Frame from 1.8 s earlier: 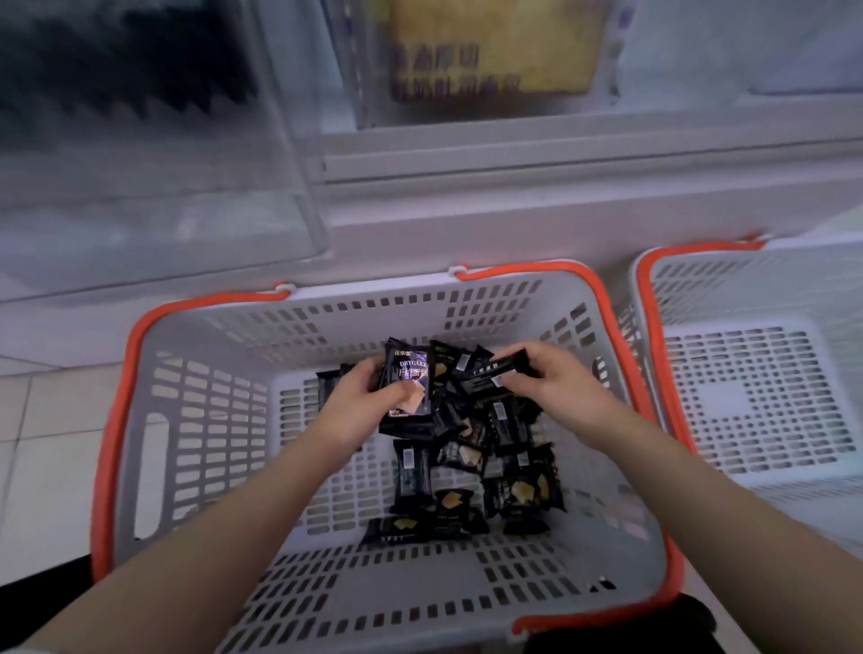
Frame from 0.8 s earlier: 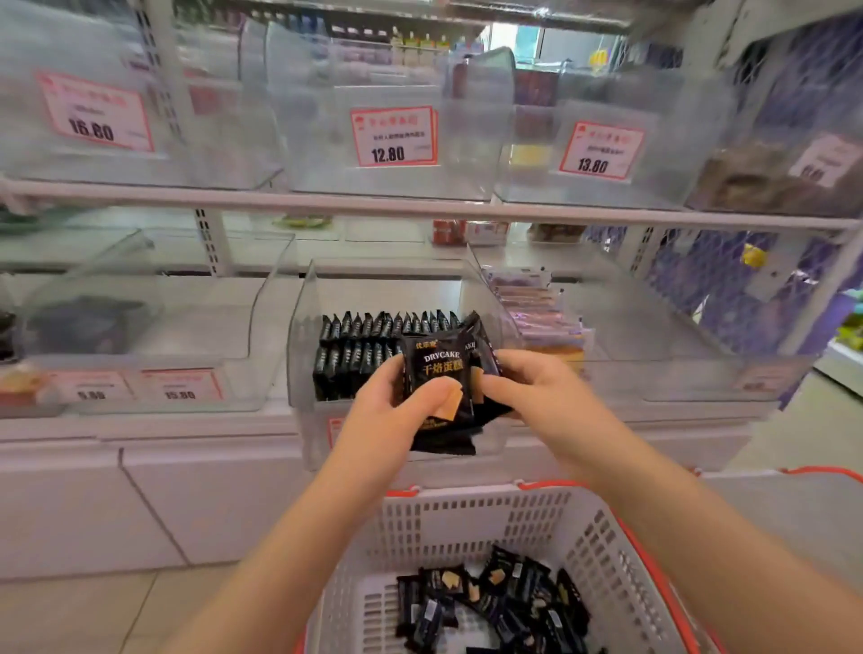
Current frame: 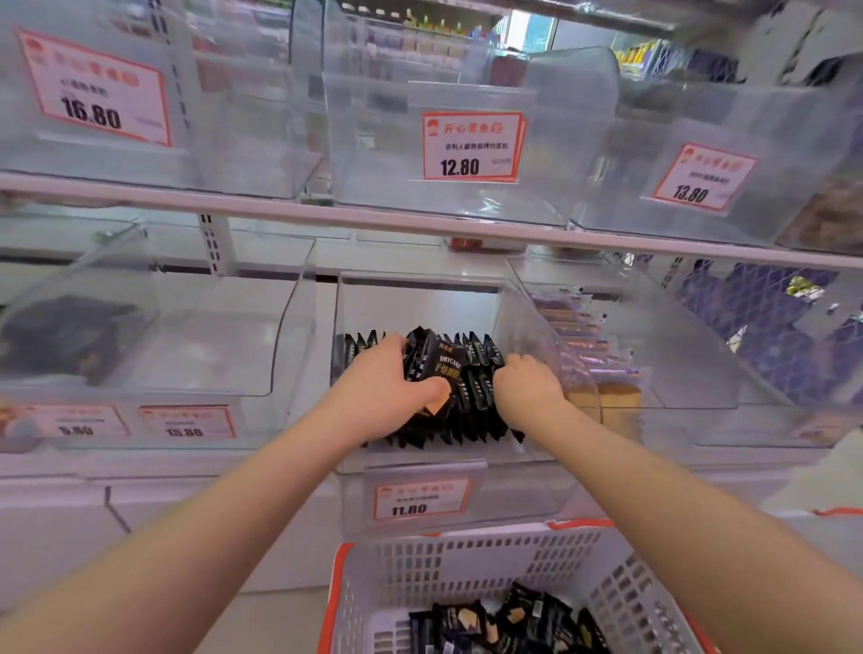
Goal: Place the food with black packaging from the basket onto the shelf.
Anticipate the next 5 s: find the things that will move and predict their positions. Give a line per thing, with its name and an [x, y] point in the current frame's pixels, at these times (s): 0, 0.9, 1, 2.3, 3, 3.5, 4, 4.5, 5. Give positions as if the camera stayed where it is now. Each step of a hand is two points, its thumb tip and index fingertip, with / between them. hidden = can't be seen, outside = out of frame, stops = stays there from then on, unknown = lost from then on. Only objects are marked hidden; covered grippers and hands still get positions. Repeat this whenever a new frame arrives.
bunch of black cake packets: [434, 378] [389, 436] [382, 444] [370, 451] [362, 463] [357, 450] [355, 436] [353, 422] hidden
left hand: [447, 378]/[416, 348] [351, 432]/[348, 399] [350, 436]/[345, 398] [352, 483]/[328, 425] [361, 449]/[364, 430] [368, 402]/[366, 412] [476, 509]/[448, 498] outside/[525, 653] outside
right hand: [514, 387]/[506, 378] [389, 463]/[418, 452] [381, 473]/[411, 448] [355, 478]/[342, 440] [365, 455]/[385, 457] [381, 449]/[383, 446] [451, 421]/[452, 425] [629, 646]/[623, 644] outside

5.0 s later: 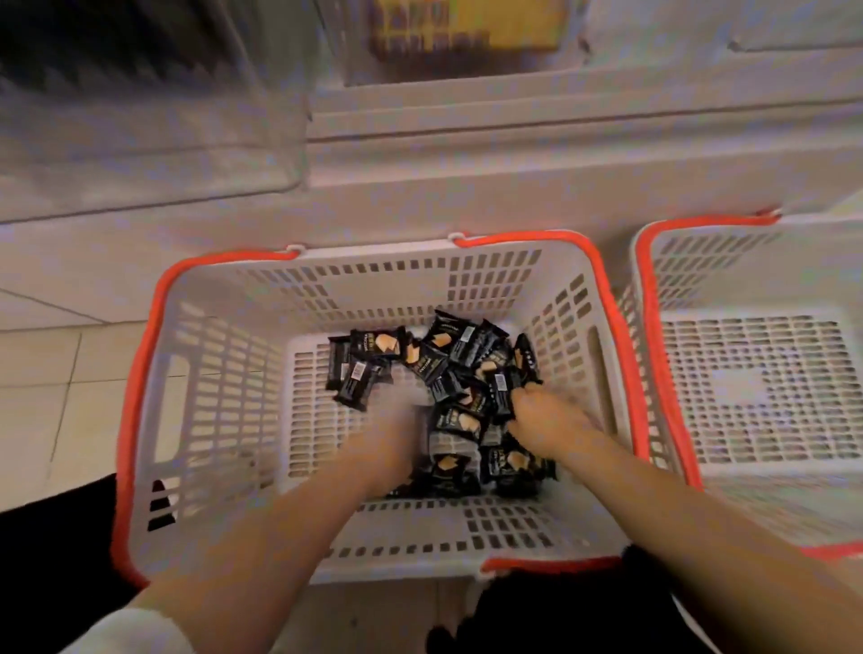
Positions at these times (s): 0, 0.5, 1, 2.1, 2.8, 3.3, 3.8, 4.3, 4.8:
bunch of black cake packets: [502, 391] [494, 378] [482, 379] [477, 383] [492, 376] [356, 411] outside outside outside
left hand: [408, 453]/[410, 437] [426, 428]/[394, 410] [417, 406]/[406, 409] [435, 406]/[437, 431] [444, 414]/[457, 378] [311, 445]/[331, 347] outside outside outside
right hand: [509, 416]/[515, 404] [486, 393]/[503, 368] [491, 369]/[468, 367] [470, 374]/[466, 379] [497, 399]/[489, 358] [363, 435]/[338, 401] outside outside outside

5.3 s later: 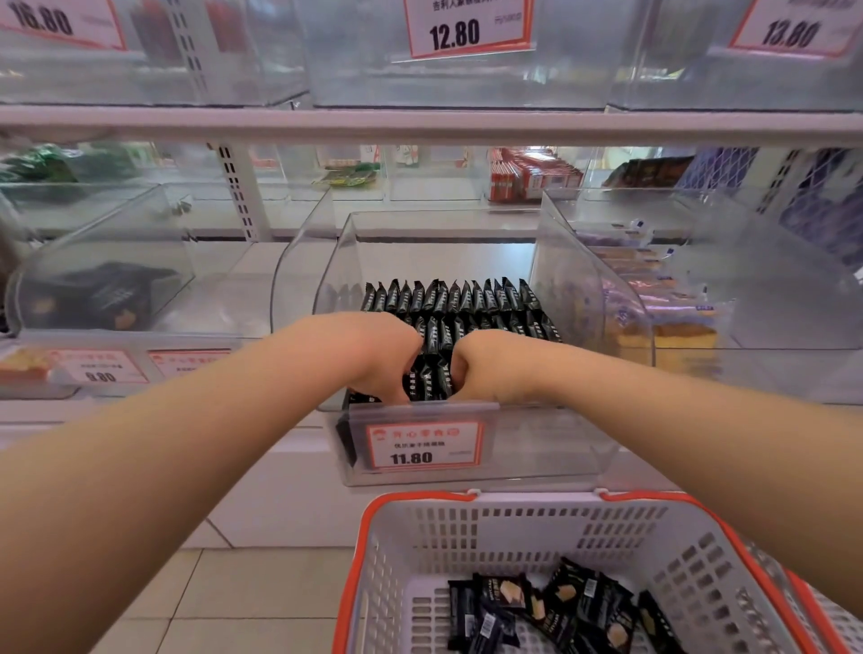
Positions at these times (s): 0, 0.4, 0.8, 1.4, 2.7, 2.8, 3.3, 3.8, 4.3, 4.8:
bunch of black cake packets: hidden hidden hidden outside outside outside outside outside outside [681, 617]
left hand: [414, 408]/[401, 371] [419, 395]/[407, 376] [449, 338]/[449, 343] [592, 641]/[579, 626] outside outside outside outside outside outside/[668, 620]
right hand: [445, 409]/[468, 404] [432, 402]/[462, 392] [449, 368]/[454, 379] [670, 623]/[671, 630] outside outside outside outside outside [687, 598]/[670, 588]

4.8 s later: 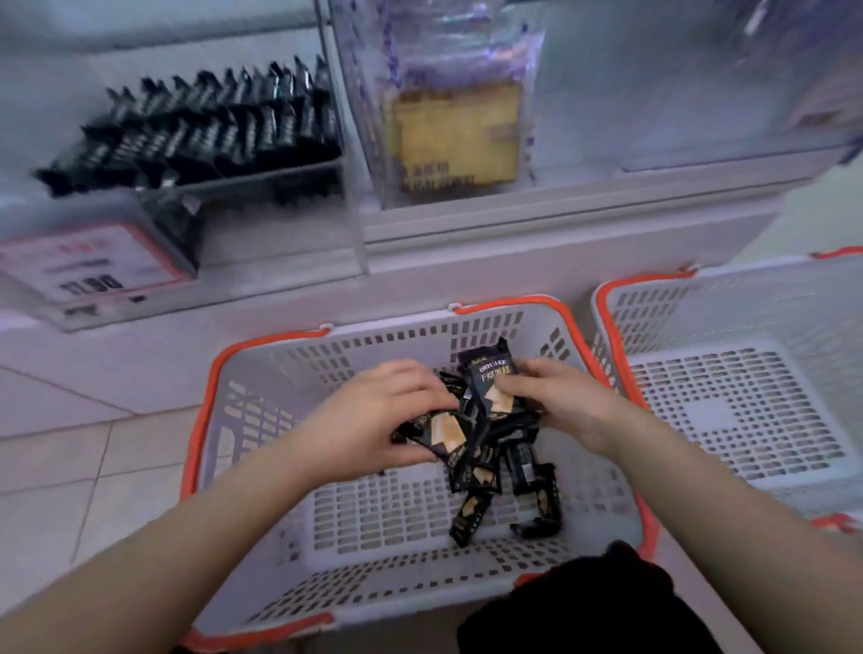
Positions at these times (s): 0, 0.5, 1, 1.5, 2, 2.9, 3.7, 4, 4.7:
bunch of black cake packets: [485, 398] [364, 429] [70, 47] [227, 182] [213, 198] [212, 202] [219, 199] stops
left hand: [440, 455]/[454, 401] [334, 462]/[367, 385] [6, 129]/[21, 16] [123, 152]/[186, 163] [207, 175]/[170, 214] [197, 201]/[169, 189] [328, 354]/[323, 348] [398, 453]/[395, 448] [462, 513]/[448, 503]
right hand: [490, 382]/[481, 377] [347, 361]/[339, 380] [86, 55]/[150, 72] [190, 204]/[232, 191] [207, 231]/[244, 218] [206, 209]/[254, 202] [410, 323]/[421, 333] [511, 441]/[523, 443] [518, 463]/[507, 431]

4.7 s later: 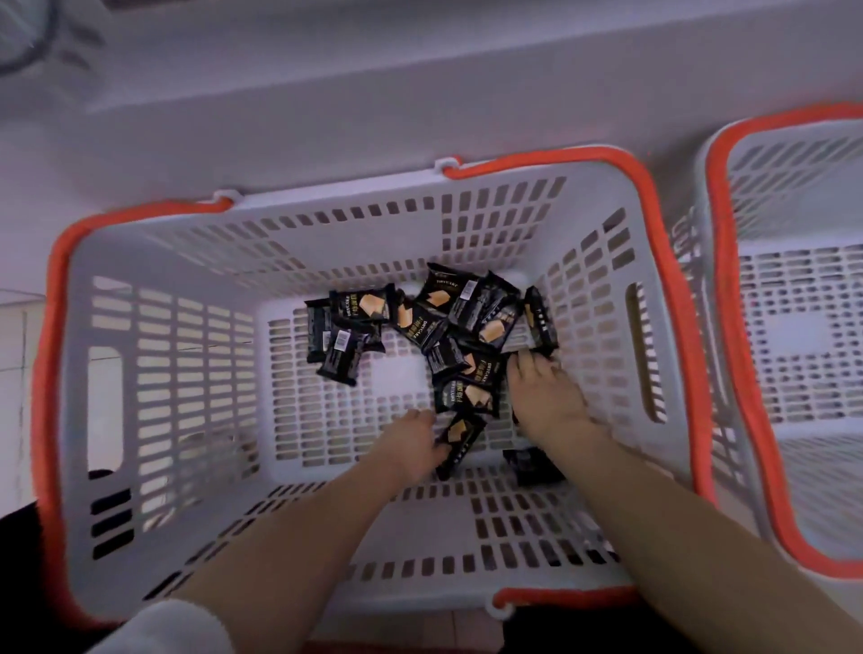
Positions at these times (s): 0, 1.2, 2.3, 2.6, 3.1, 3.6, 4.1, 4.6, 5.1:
bunch of black cake packets: hidden [477, 342] [458, 364] [474, 356] [476, 353] [469, 391] hidden hidden hidden
left hand: [446, 442]/[431, 424] [432, 376]/[437, 375] [429, 358]/[431, 336] [377, 320]/[375, 279] [403, 346]/[423, 293] [401, 439]/[497, 369] unknown
right hand: [523, 389]/[514, 345] [497, 361]/[482, 333] [455, 394]/[454, 358] [467, 374]/[482, 356] [471, 356]/[487, 339] [469, 340]/[444, 338] unknown

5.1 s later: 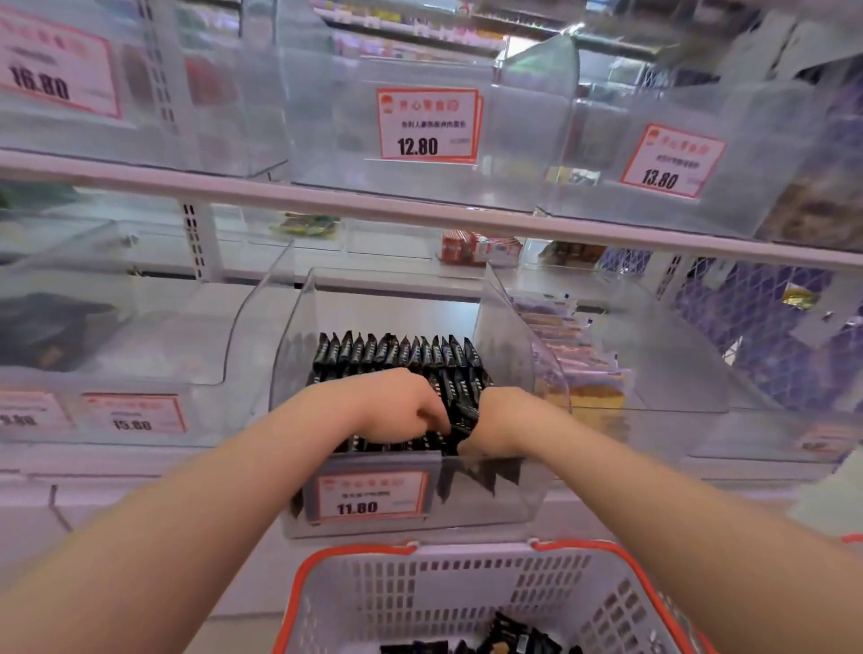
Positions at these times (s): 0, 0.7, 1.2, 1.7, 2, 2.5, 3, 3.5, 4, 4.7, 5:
bunch of black cake packets: [479, 432] [465, 434] [472, 451] [472, 451] [472, 451] hidden hidden hidden hidden hidden hidden
single black cake packet: [465, 649] [465, 649] [465, 649] [465, 649] [465, 649] [465, 649] [465, 649] [465, 649] [465, 649] outside outside
left hand: [423, 416]/[453, 428] [465, 457]/[439, 418] [482, 411]/[468, 419] outside outside outside outside outside outside outside/[471, 641] outside
right hand: [461, 449]/[479, 440] [461, 461]/[473, 422] [480, 403]/[484, 402] outside outside outside outside outside outside outside outside

